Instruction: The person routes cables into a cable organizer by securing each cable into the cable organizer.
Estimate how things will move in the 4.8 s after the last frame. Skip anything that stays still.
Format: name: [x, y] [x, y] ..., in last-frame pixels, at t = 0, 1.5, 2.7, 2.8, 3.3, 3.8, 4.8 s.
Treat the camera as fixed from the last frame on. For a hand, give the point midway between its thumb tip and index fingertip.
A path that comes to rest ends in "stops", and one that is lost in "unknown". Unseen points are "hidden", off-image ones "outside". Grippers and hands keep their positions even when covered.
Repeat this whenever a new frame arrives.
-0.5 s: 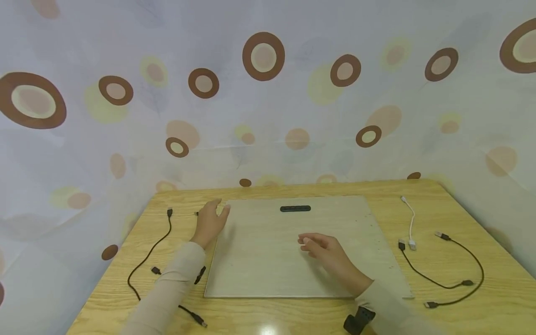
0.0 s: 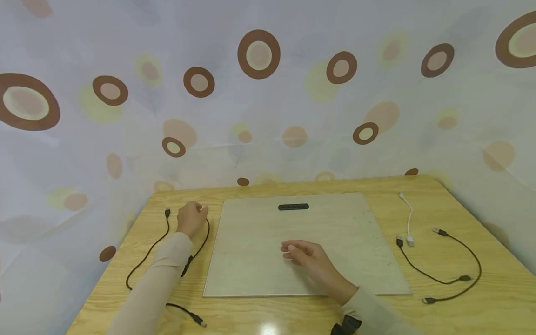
short black USB cable: [196, 255] [199, 252] [194, 253] [193, 253] [193, 247] [196, 236] [218, 211]
left hand: [214, 207] [211, 219] [211, 210] [210, 208] [207, 201] [203, 193] [202, 185]
right hand: [292, 241] [283, 252] [285, 255] [285, 255] [283, 257] [282, 259] [282, 252]

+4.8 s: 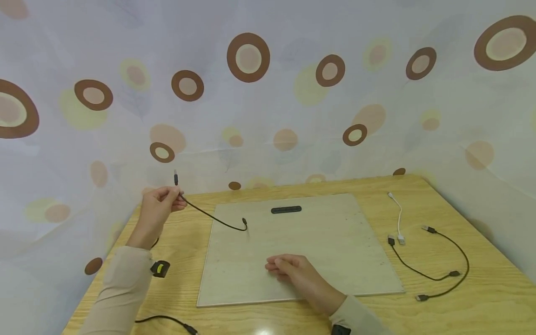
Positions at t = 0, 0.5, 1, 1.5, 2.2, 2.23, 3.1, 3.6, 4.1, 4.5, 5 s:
short black USB cable: [210, 216] [216, 223] [224, 233] [229, 242] [238, 251] [238, 251] [281, 239] [301, 238] [309, 239] stops
left hand: [193, 190] [199, 193] [203, 199] [209, 204] [222, 203] [223, 203] [261, 198] [273, 202] [281, 207] stops
right hand: [276, 256] [277, 240] [271, 235] [278, 236] [284, 238] [284, 238] [322, 234] [339, 240] [345, 245] stops

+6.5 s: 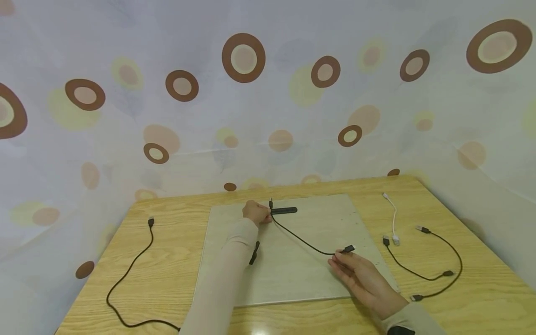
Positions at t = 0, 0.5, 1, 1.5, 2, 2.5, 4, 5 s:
right hand: [339, 248] [340, 248] [340, 249] [338, 250] [336, 250] [338, 250] [339, 255] [316, 258]

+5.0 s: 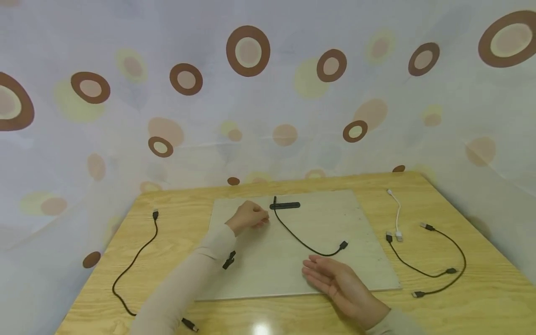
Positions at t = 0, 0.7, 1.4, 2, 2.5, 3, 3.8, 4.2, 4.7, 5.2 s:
long black USB cable: [113, 287] [113, 287] [113, 287] [113, 287] [113, 287] [113, 287] [113, 287] [113, 287] [113, 287] [156, 312]
left hand: [274, 214] [235, 216] [204, 208] [178, 203] [160, 212] [160, 216] [163, 222] stops
right hand: [318, 254] [274, 272] [253, 284] [245, 285] [242, 282] [237, 285] [236, 287] [232, 287] [229, 291] [224, 300]

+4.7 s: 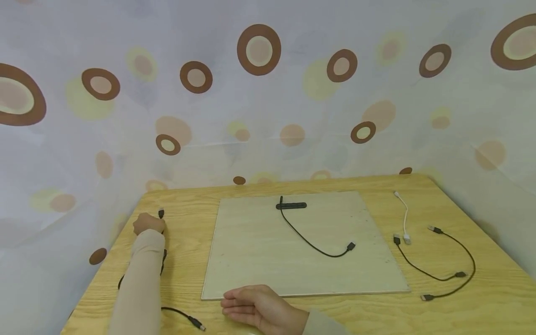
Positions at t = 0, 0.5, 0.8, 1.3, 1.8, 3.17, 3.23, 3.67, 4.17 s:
long black USB cable: [120, 283] [162, 310] [157, 311] [135, 314] [146, 294] [150, 292] [151, 291] [153, 295] [154, 297]
left hand: [168, 222] [169, 219] [167, 222] [170, 217] [177, 212] [172, 207] stops
right hand: [237, 290] [232, 299] [227, 304] [235, 296] [241, 293] unknown

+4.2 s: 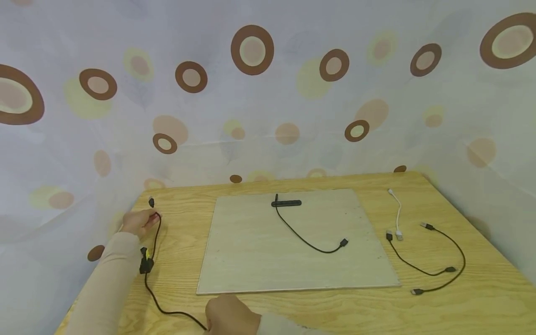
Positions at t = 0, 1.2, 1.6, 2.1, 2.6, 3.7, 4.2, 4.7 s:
long black USB cable: [151, 292] [191, 277] [211, 273] [242, 276] [273, 274] [287, 269] stops
left hand: [167, 207] [190, 197] [220, 188] [248, 192] [270, 190] [289, 197] stops
right hand: [221, 328] [265, 278] [286, 265] [321, 252] [354, 244] [363, 240] stops

